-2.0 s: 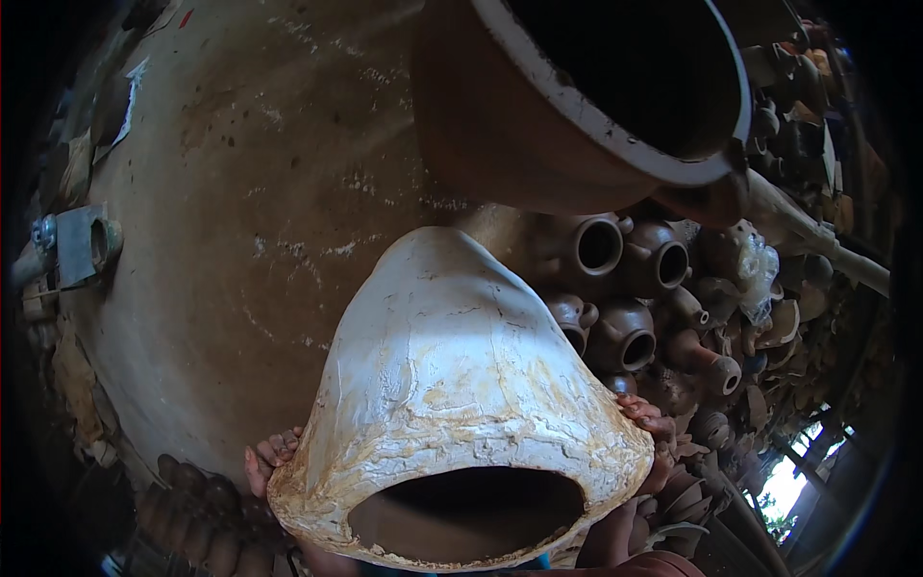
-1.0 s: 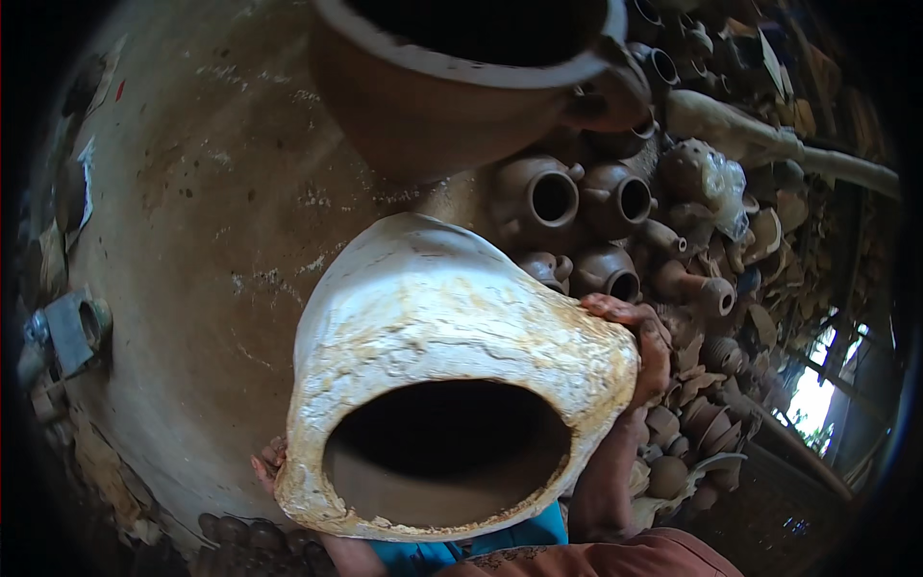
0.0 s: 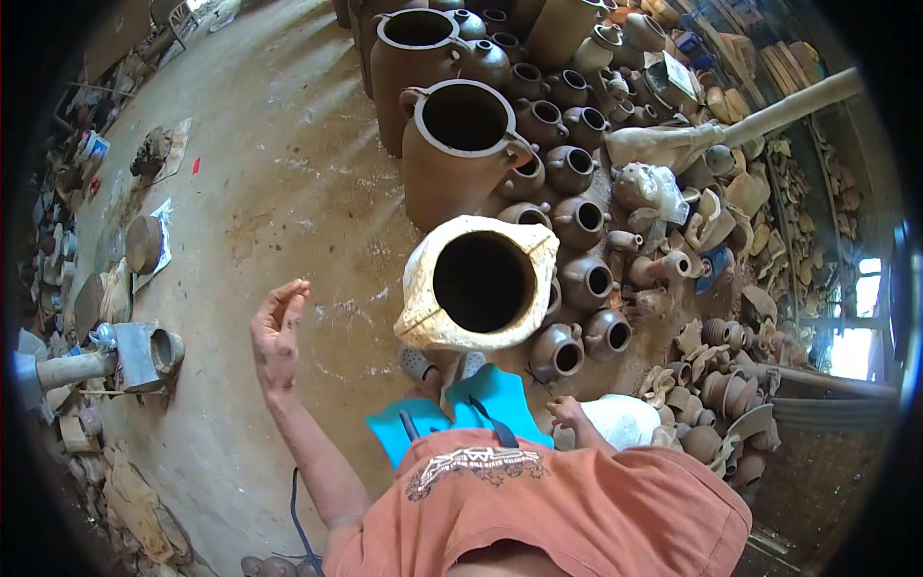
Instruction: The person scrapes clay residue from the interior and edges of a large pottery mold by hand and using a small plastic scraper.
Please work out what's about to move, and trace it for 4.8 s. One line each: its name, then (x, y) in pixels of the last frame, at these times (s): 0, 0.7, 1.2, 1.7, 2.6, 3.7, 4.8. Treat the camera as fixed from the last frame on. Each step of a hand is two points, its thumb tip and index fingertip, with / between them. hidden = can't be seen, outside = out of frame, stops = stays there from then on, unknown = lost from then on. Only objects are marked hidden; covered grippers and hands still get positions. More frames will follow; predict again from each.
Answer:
left hand: (298, 299)/(300, 285) outside outside (152, 390)/(159, 385) (139, 283)/(143, 290) (110, 248)/(117, 255) (119, 200)/(126, 200)
right hand: (547, 401)/(551, 404) (549, 382)/(555, 374) (456, 379)/(462, 371) (361, 325)/(369, 323) (224, 201)/(234, 202) (146, 141)/(151, 139) (119, 236)/(120, 233)

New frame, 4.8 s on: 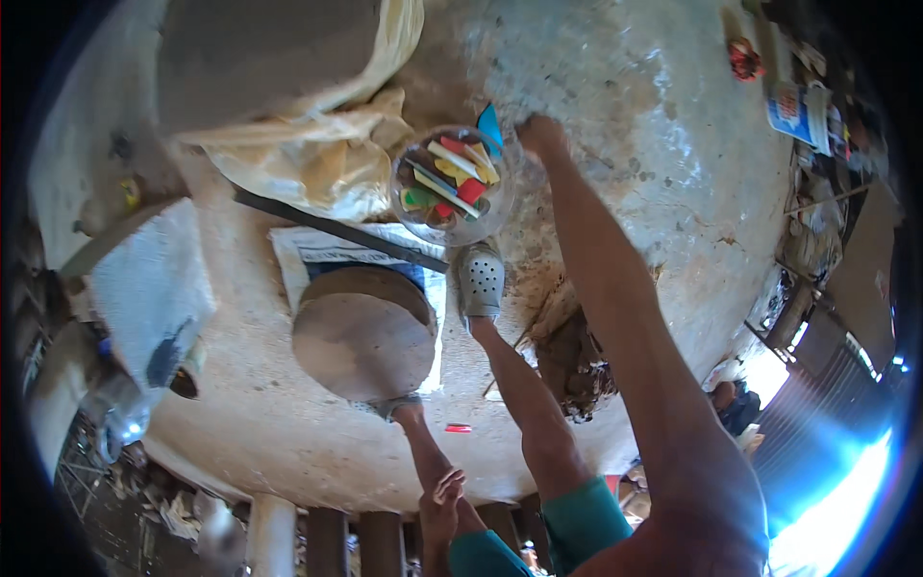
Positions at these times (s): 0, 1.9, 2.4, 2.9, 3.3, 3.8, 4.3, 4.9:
small blue plastic scraper: (490, 127) (338, 287) (180, 544) (180, 539) (189, 562) outside (283, 574) hidden
left hand: (454, 482)/(449, 468) (348, 517)/(331, 510) outside (362, 568)/(367, 560) (317, 553)/(320, 544) outside outside outside
right hand: (519, 129)/(530, 123) (333, 316)/(322, 272) (186, 542)/(182, 543) (181, 541)/(180, 541) (192, 564)/(192, 564) outside outside/(280, 575) (283, 559)/(280, 554)

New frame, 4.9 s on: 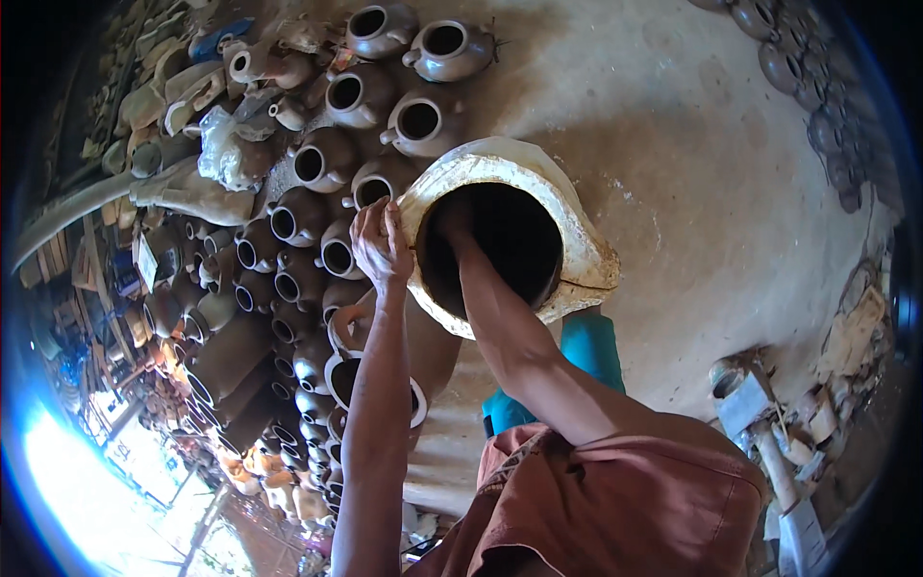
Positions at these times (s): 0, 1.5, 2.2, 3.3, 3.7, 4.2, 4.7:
small blue plastic scraper: hidden (441, 206) (417, 246) (449, 204) (406, 258) (437, 204) (475, 238)
left hand: (388, 207)/(382, 202) (378, 216)/(365, 205) (396, 212)/(377, 201) (370, 211)/(370, 201) (354, 218)/(369, 204) (358, 216)/(374, 202) (374, 203)/(377, 199)
right hand: (430, 193)/(437, 182) (430, 232)/(433, 229) (418, 265)/(417, 248) (443, 222)/(443, 226) (426, 264)/(416, 255) (437, 228)/(435, 224) (498, 230)/(492, 225)

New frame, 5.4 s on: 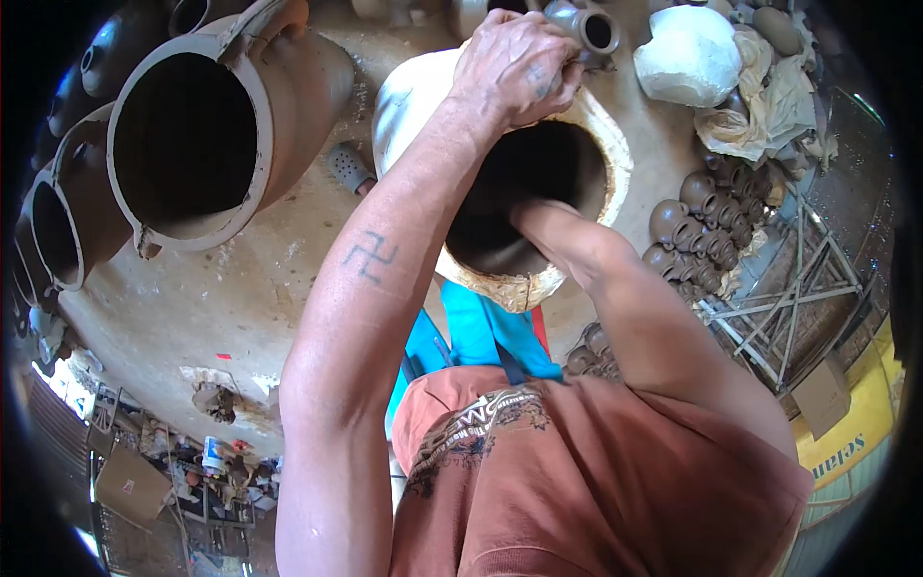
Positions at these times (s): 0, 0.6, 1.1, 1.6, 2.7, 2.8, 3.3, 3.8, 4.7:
small blue plastic scraper: hidden hidden hidden (519, 245) (538, 228) (538, 236) (538, 244) (537, 251) (453, 210)
left hand: (574, 66)/(563, 63) (570, 69)/(563, 57) (583, 71)/(572, 62) (573, 68)/(566, 53) (576, 64)/(564, 56) (578, 64)/(565, 53) (568, 65)/(551, 63) (572, 63)/(552, 54) (558, 69)/(549, 50)
right hand: (473, 206)/(468, 205) (545, 263)/(526, 261) (479, 178)/(471, 168) (545, 237)/(534, 238) (549, 214)/(538, 217) (560, 224)/(550, 228) (533, 192)/(522, 182) (564, 237)/(550, 235) (447, 184)/(458, 185)

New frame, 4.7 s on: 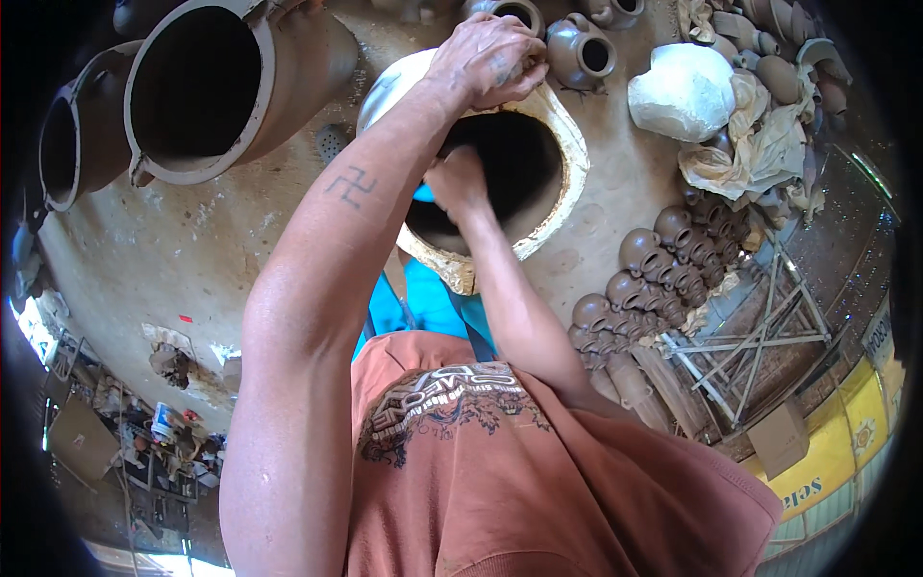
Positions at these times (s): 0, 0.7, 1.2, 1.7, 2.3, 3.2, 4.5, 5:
small blue plastic scraper: (424, 192) (431, 220) (437, 242) (451, 230) (469, 228) (419, 196) (477, 231) (452, 242)
right hand: (423, 165)/(434, 170) (437, 196)/(436, 189) (465, 242)/(446, 237) (471, 233)/(461, 229) (490, 227)/(482, 221) (428, 174)/(436, 173) (466, 225)/(474, 220) (443, 215)/(447, 211)

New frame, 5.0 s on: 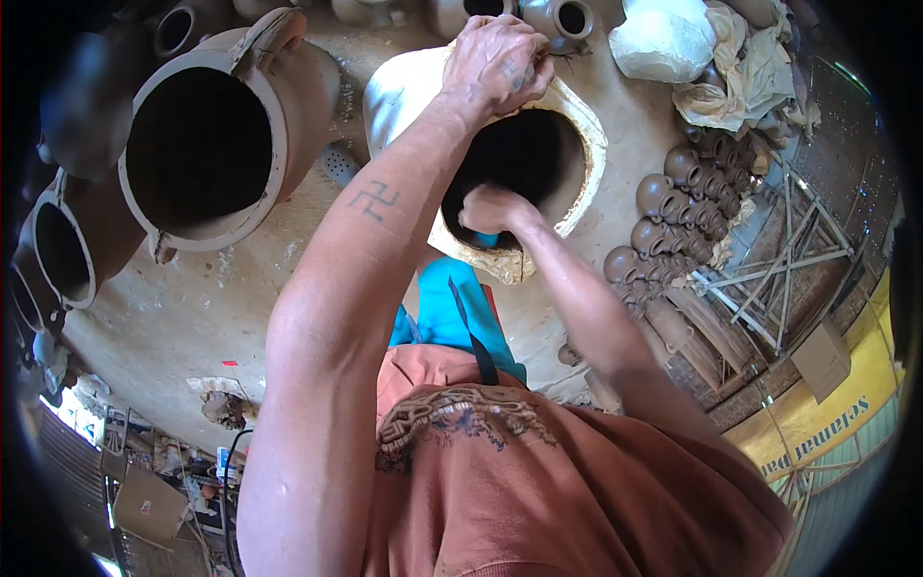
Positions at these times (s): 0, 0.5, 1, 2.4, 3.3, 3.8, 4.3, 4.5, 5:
small blue plastic scraper: (486, 238) (507, 197) (532, 146) (384, 396) (329, 450) (327, 461) (318, 464) (307, 473) hidden
left hand: (545, 62)/(539, 48) (554, 56)/(542, 43) (349, 231)/(338, 211) (443, 373)/(441, 370) (442, 426)/(441, 415) (435, 403)/(433, 401) (419, 439)/(418, 430) (406, 443)/(405, 432) (399, 452)/(399, 439)
right hand: (472, 215)/(473, 209) (503, 212)/(504, 206) (530, 138)/(538, 145) (391, 397)/(378, 395) (323, 452)/(321, 451) (322, 463)/(320, 462) (312, 466)/(313, 465) (302, 475)/(301, 474) (296, 436)/(292, 433)

